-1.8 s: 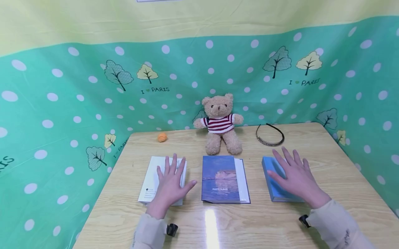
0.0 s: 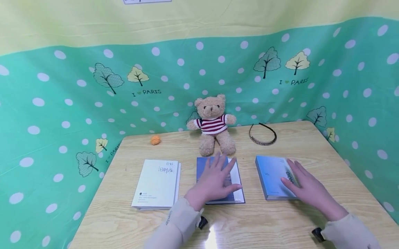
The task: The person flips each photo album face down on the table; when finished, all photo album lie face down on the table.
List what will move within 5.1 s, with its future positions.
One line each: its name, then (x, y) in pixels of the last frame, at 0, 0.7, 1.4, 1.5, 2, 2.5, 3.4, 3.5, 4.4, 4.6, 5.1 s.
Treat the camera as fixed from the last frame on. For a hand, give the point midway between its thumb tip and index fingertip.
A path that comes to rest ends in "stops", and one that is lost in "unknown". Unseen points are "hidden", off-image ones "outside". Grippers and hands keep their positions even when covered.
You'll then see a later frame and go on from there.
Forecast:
left hand: (237, 173) (253, 178) (262, 183) (263, 184) (270, 188) (277, 191) (285, 194) (285, 193) stops
right hand: (285, 170) (291, 171) (293, 174) (293, 174) (294, 175) (297, 176) stops

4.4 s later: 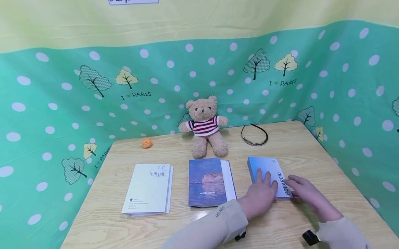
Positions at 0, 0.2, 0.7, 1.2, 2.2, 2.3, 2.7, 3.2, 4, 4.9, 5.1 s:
left hand: (277, 191) (277, 191) (277, 190) (275, 189) (282, 187) (283, 186) (284, 183) (280, 177) (284, 176) (281, 173) (278, 172)
right hand: (288, 179) (288, 179) (287, 179) (287, 179) (288, 177) (288, 177) (288, 173) (287, 172) (282, 168) (279, 172) (279, 173)

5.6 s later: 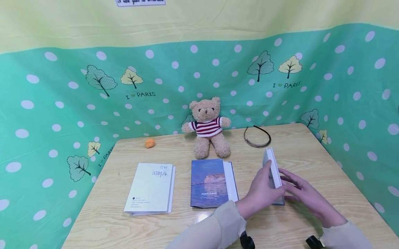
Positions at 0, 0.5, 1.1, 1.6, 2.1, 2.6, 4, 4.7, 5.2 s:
left hand: (278, 174) (276, 174) (275, 174) (274, 173) (270, 174) (269, 175) (263, 179) (261, 182) (262, 184)

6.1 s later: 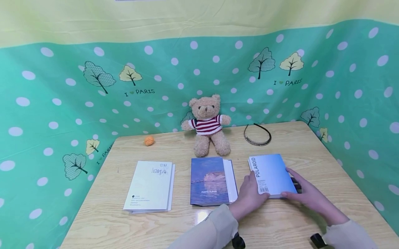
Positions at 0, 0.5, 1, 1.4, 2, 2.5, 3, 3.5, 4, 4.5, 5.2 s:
left hand: (261, 183) (260, 184) (260, 184) (261, 185) (261, 185) (257, 183) (250, 177) (244, 176) (238, 175) (231, 176) (225, 180)
right hand: (284, 181) (283, 181) (284, 181) (283, 181) (283, 181) (284, 179) (284, 174) (282, 170) (277, 169) (271, 170) (265, 172)

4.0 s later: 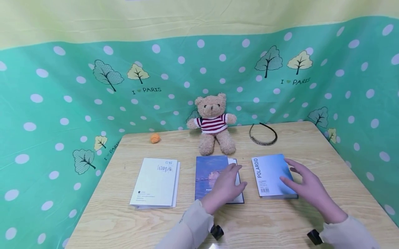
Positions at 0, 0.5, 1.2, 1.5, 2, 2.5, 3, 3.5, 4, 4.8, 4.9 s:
left hand: (243, 174) (236, 174) (230, 179) (228, 180) (224, 181) (222, 183) (222, 186) (219, 187) unknown
right hand: (282, 168) (277, 170) (270, 171) (267, 172) (261, 173) (257, 174) (253, 176) (248, 179) (244, 183) (240, 187) (240, 187)

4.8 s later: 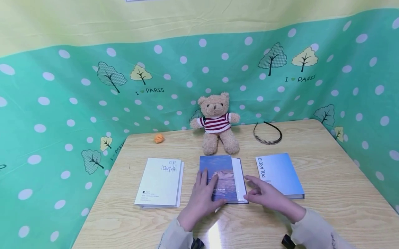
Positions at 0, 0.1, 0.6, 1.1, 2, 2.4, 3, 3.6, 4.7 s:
left hand: (220, 189) (220, 189) (219, 190) (220, 191) (219, 191) (220, 191) (225, 190) (228, 189) (233, 188)

